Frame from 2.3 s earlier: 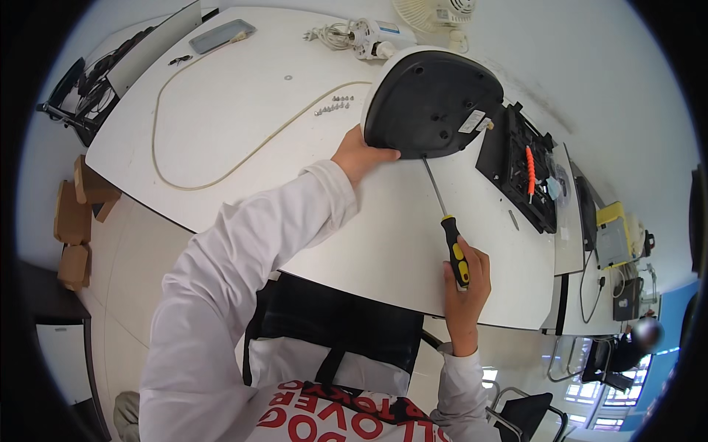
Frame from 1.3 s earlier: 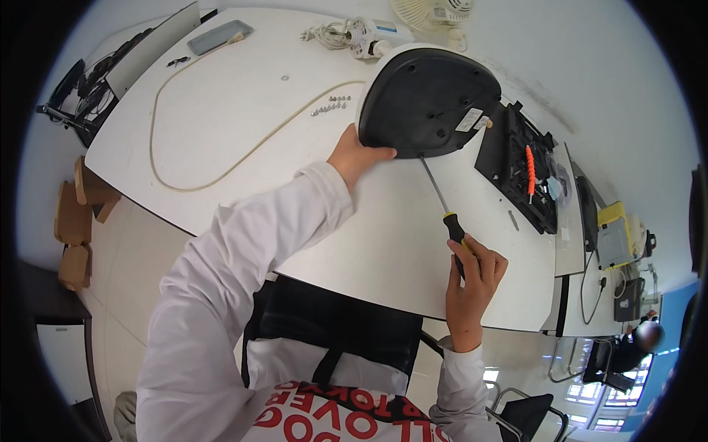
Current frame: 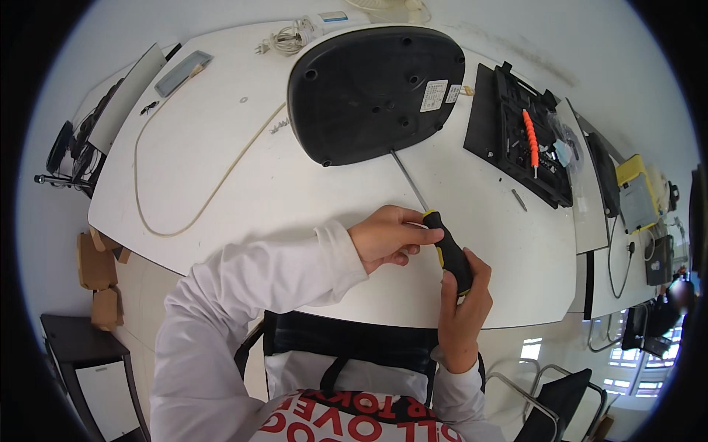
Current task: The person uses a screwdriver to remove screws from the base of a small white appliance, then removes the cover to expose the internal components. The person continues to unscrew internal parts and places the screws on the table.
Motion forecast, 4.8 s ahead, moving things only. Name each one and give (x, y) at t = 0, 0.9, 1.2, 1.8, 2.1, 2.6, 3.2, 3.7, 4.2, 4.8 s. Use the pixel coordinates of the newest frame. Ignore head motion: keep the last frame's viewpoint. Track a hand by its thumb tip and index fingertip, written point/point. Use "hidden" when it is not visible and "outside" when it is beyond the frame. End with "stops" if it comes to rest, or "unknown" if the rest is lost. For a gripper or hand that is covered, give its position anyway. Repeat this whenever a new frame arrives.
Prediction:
black and yellow screwdriver: (436, 227) (431, 222) (428, 221) (432, 221) (430, 221) (442, 219) (427, 242) (428, 248) (426, 250) (433, 246)
left hand: (442, 234)/(436, 235) (429, 220)/(435, 231) (409, 215)/(417, 226) (400, 220)/(411, 216) (398, 209)/(413, 221) (428, 216)/(443, 232) (438, 244)/(438, 244) (439, 250)/(437, 241) (437, 259)/(430, 243) (438, 260)/(436, 245)
right hand: (443, 272)/(467, 250) (437, 286)/(439, 266) (429, 281)/(451, 253) (437, 272)/(452, 260) (435, 275)/(451, 256) (447, 285)/(450, 256) (446, 295)/(444, 275) (439, 295)/(453, 271) (435, 298)/(458, 269) (447, 296)/(463, 278)

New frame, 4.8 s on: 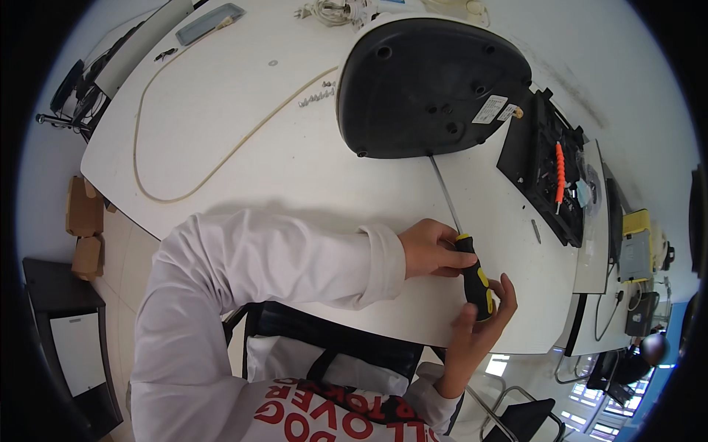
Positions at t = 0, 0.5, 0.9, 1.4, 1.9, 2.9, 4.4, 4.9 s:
black and yellow screwdriver: (466, 245) (461, 248) (465, 247) (462, 247) (460, 248) (456, 249) (450, 248) (450, 246)
left hand: (472, 261)/(465, 244) (472, 256)/(461, 256) (473, 250)/(465, 252) (476, 257)/(469, 259) (471, 254)/(469, 253) unknown
right hand: (475, 298)/(491, 282) (459, 305)/(484, 282) (470, 303)/(484, 283) (466, 305)/(475, 284) (451, 310)/(479, 282) (450, 309)/(475, 292) (428, 309)/(468, 288) (428, 310)/(469, 285)

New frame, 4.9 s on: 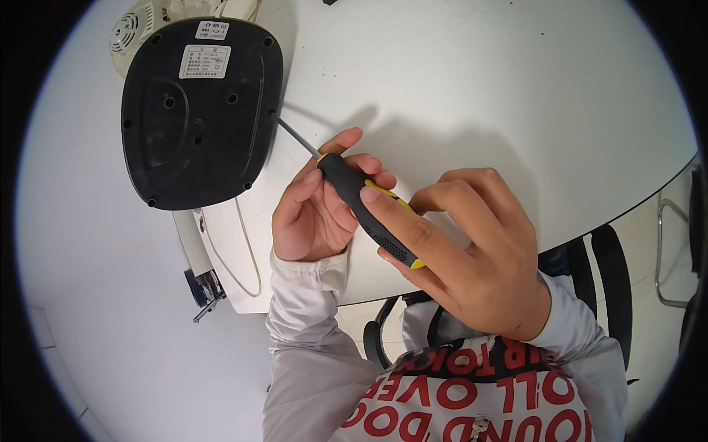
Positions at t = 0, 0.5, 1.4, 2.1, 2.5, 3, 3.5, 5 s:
black and yellow screwdriver: (336, 169) (338, 167) (332, 161) (318, 164) (323, 162) (329, 160) (336, 167) (579, 163)
left hand: (305, 173)/(352, 129) (306, 170)/(356, 128) (310, 172)/(353, 152) (286, 177)/(338, 154) (305, 187)/(336, 137) (317, 186)/(336, 138) (312, 178)/(341, 133) (235, 231)/(222, 225)
right hand: (405, 245)/(384, 194) (410, 239)/(385, 192) (394, 251)/(397, 177) (383, 257)/(356, 243) (380, 267)/(375, 197) (382, 261)/(361, 192) (393, 247)/(398, 191) (673, 155)/(624, 136)

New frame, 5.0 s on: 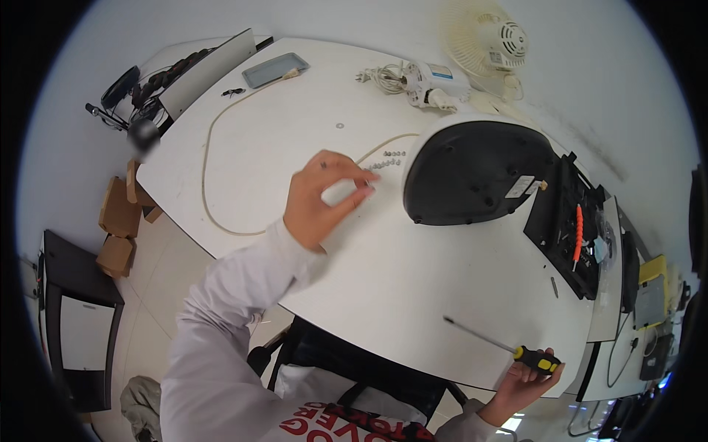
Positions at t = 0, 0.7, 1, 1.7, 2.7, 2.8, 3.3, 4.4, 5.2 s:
black and yellow screwdriver: (522, 355) (581, 340) (593, 246) (537, 168) (549, 232) (550, 238) (535, 330) (531, 378) (468, 346)
black plastic base cover: (476, 172) (476, 172) (476, 172) (473, 171) (485, 205) (487, 215) (486, 273) (271, 192) (259, 132)
small silver screw: (371, 186) (353, 173) (352, 172) (356, 170) (352, 165) stops
left hand: (362, 193)/(370, 179) (347, 167)/(351, 161) (342, 175)/(344, 168) (347, 174)/(349, 167) (459, 211)/(474, 128) (456, 210)/(472, 127) (436, 198)/(456, 147) (164, 251)/(161, 213) (265, 165)/(266, 141)
right hand: (562, 366)/(548, 354) (638, 288)/(623, 286) (577, 218)/(579, 206) (518, 159)/(522, 115) (529, 218)/(542, 189) (530, 225)/(544, 198) (523, 320)/(532, 312) (511, 364)/(527, 352) (433, 337)/(429, 309)

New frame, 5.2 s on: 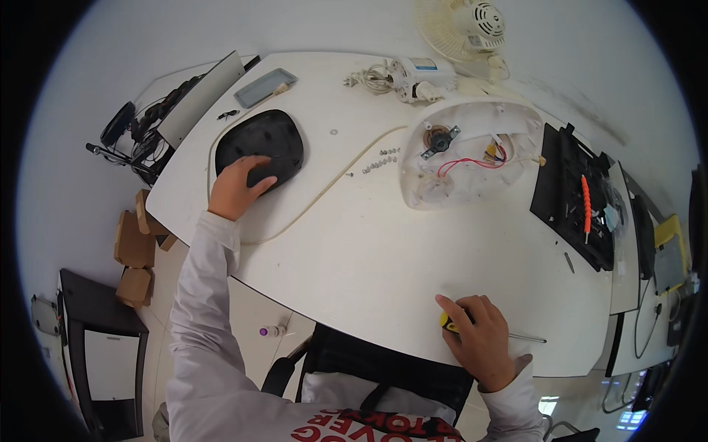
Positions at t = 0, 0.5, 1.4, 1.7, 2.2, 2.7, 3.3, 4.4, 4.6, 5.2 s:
black and yellow screwdriver: (485, 330) (482, 325) (482, 326) (482, 326) (481, 325) (482, 325) (488, 322) (548, 237) stops
small silver screw: (350, 175) (351, 174) (362, 169) (365, 170) (367, 169) (370, 166) (360, 164) stops
left hand: (270, 182)/(268, 159) (342, 177)/(346, 171) (356, 179)/(356, 173) (359, 178)/(357, 166) (363, 178)/(360, 171) (366, 173)/(362, 169) (367, 165)/(363, 140) (456, 148)/(447, 113) stops
right hand: (450, 326)/(442, 298) (444, 324)/(438, 298) (447, 323)/(436, 301) (447, 322)/(437, 301) (447, 323)/(438, 301) (446, 323)/(439, 300) (452, 332)/(442, 310) (583, 305)/(592, 278) stops

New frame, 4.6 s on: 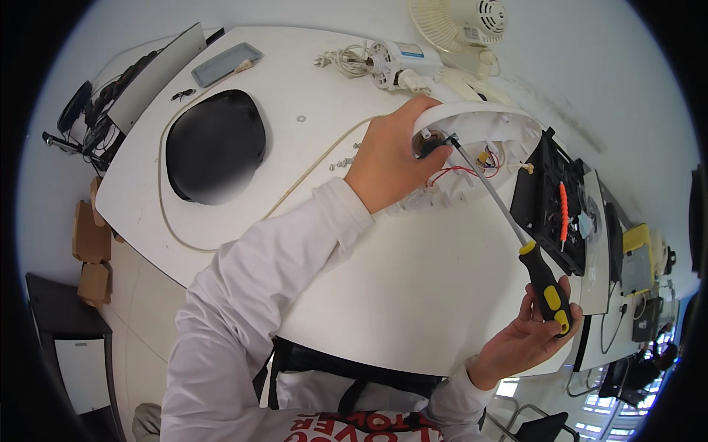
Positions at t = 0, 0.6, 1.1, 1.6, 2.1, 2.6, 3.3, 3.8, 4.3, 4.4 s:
black and yellow screwdriver: (532, 255) (532, 256) (533, 260) (534, 261) (520, 270) (530, 267) (529, 264) (536, 262) (519, 270) (520, 269)
left hand: (449, 155)/(442, 116) (449, 152)/(441, 116) (449, 154)/(442, 114) (427, 144)/(438, 119) (431, 144)/(435, 120) (438, 153)/(441, 121) (445, 148)/(436, 117) (449, 149)/(438, 118) (441, 145)/(444, 87) (435, 133)/(470, 66)
right hand: (562, 328)/(572, 299) (561, 329)/(570, 299) (560, 336)/(575, 306) (559, 356)/(590, 319) (519, 358)/(576, 344) (532, 366)/(571, 330) (537, 387)/(593, 346) (573, 359)/(597, 310) (496, 345)/(514, 366) (494, 343)/(515, 368)

